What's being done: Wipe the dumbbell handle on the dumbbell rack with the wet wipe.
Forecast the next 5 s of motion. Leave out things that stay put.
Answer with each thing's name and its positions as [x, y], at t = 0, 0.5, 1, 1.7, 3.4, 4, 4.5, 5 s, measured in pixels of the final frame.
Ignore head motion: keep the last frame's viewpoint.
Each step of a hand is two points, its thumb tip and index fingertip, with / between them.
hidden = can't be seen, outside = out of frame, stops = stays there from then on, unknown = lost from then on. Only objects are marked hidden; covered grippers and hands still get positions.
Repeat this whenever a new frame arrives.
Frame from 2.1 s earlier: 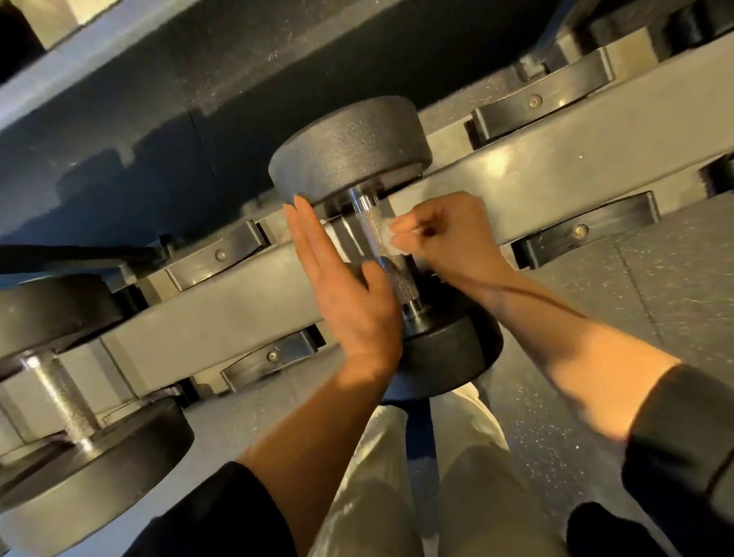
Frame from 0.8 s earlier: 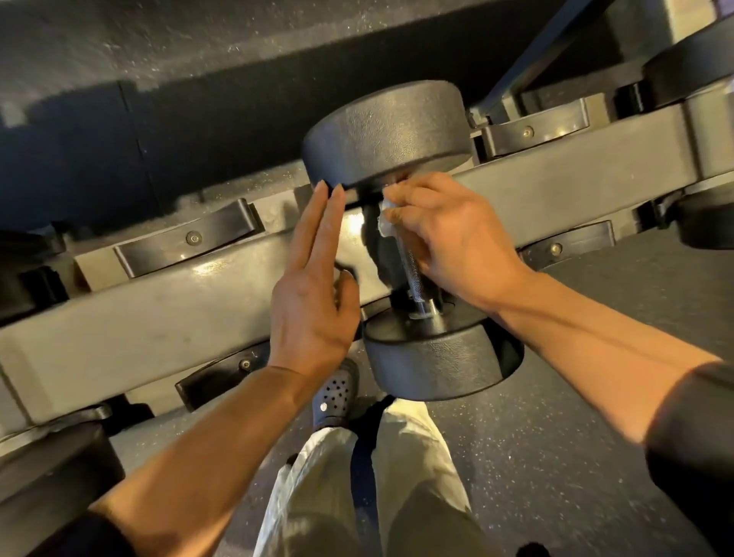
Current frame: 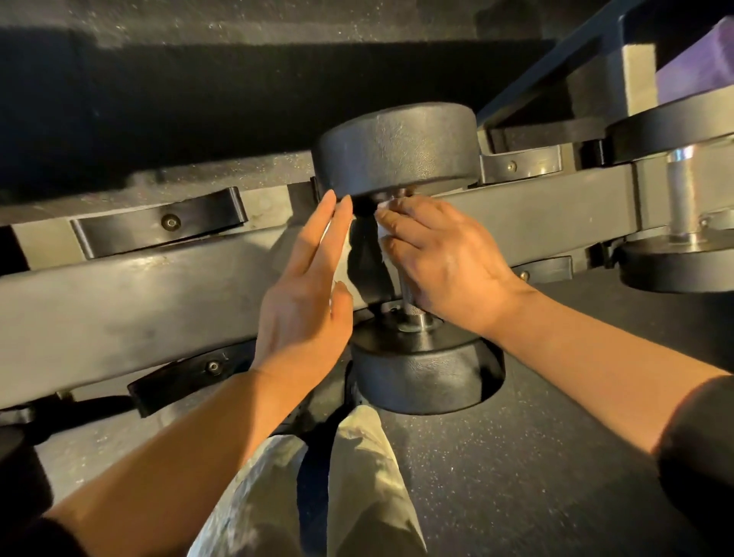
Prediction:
white wet wipe: [383, 221] [389, 294] [382, 239] [408, 325] [668, 221] [687, 158] [699, 223] [699, 159]
left hand: [334, 285]/[343, 199] [341, 287]/[340, 201] [349, 299]/[342, 214] [365, 287]/[369, 204] [663, 200]/[681, 138] [695, 205]/[699, 149] [708, 210]/[717, 155] [725, 208]/[708, 164]
right hand: [403, 258]/[392, 244] [431, 302]/[401, 304] [407, 271]/[389, 254] [445, 316]/[413, 320] [698, 227]/[677, 228] [710, 173]/[681, 177] [699, 228]/[691, 229] [701, 165]/[694, 149]

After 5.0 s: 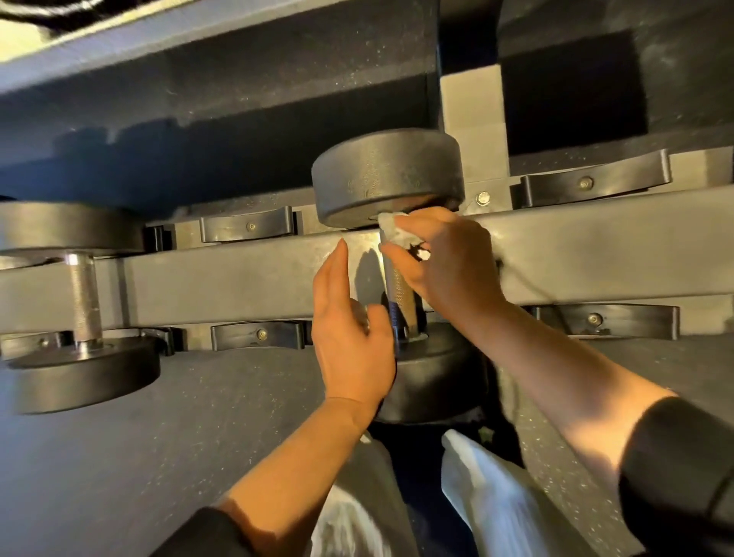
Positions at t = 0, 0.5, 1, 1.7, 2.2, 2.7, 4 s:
white wet wipe: [398, 231] [400, 287] [410, 238] [435, 288] [419, 266] [424, 243] [372, 297]
left hand: [373, 304]/[343, 243] [370, 306]/[353, 244] [367, 306]/[352, 248] [381, 304]/[374, 244] [386, 307]/[383, 253] [382, 307]/[373, 258] [348, 309]/[315, 249]
right hand: [387, 240]/[396, 217] [410, 304]/[399, 292] [418, 241]/[408, 224] [441, 282]/[437, 280] [412, 266]/[424, 272] [430, 241]/[422, 237] [398, 307]/[374, 305]

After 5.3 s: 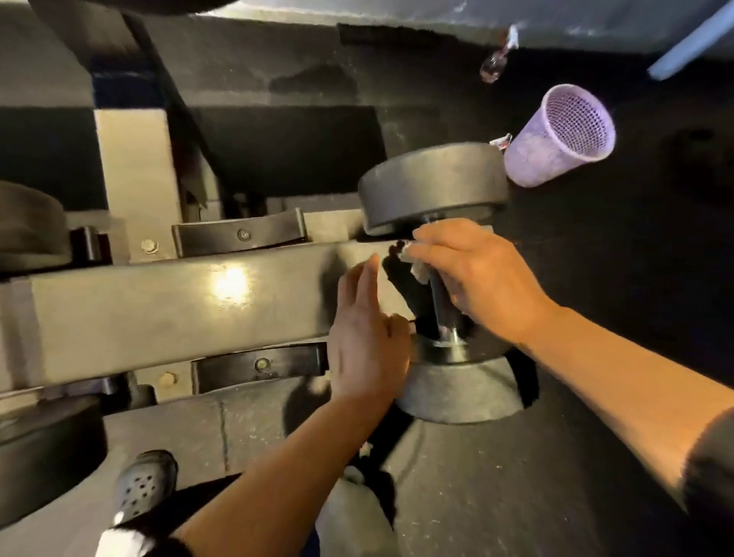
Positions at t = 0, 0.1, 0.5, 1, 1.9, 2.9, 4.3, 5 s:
white wet wipe: [415, 262] [415, 268] [420, 262] [418, 278] [423, 281] [433, 295] [467, 285] [457, 259]
crumpled white wet wipe: hidden hidden hidden [408, 337] [409, 340] [432, 318] [437, 298] hidden
left hand: [394, 317]/[377, 251] [396, 314]/[374, 252] [404, 325]/[380, 274] [411, 329]/[387, 277] [411, 333]/[393, 279] [443, 304]/[408, 256] [445, 309]/[418, 261] [445, 314]/[421, 261]
right hand: [440, 259]/[413, 247] [424, 260]/[409, 255] [439, 276]/[429, 284] [441, 302]/[428, 303] [471, 309]/[434, 301] [470, 313]/[452, 320] [477, 285]/[472, 280] [455, 260]/[453, 261]

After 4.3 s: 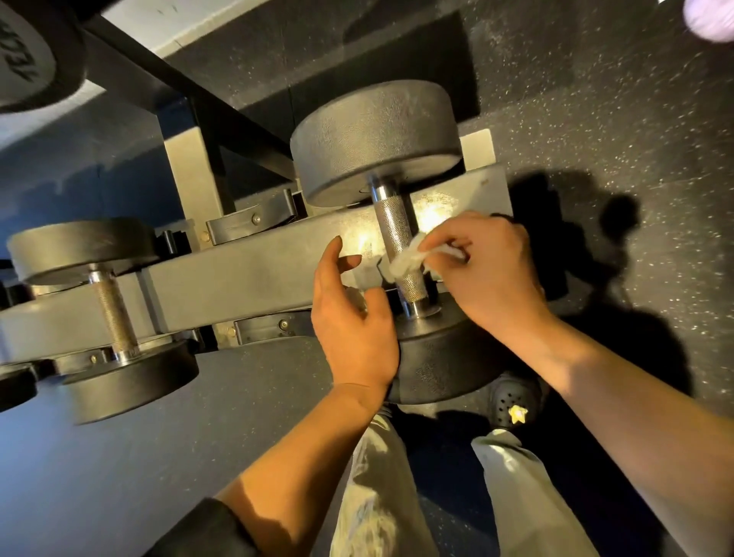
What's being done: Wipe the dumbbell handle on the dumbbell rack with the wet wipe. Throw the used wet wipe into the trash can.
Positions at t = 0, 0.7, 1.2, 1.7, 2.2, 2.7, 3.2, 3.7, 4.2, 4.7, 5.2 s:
white wet wipe: [413, 255] [409, 223] [435, 223] [410, 221] [423, 247] [436, 290] [549, 62] hidden hidden hidden hidden
crumpled white wet wipe: [364, 274] hidden hidden [365, 291] [367, 285] [368, 280] [387, 121] hidden hidden hidden hidden
left hand: [369, 286]/[343, 236] [370, 291]/[347, 236] [378, 289]/[362, 227] [376, 288]/[363, 232] [377, 289]/[363, 242] [376, 278]/[354, 239] [426, 115]/[395, 109] unknown
right hand: [431, 253]/[418, 248] [407, 225]/[406, 227] [434, 231]/[428, 205] [409, 229]/[407, 211] [423, 253]/[417, 239] [428, 299]/[414, 287] [587, 84]/outside unknown

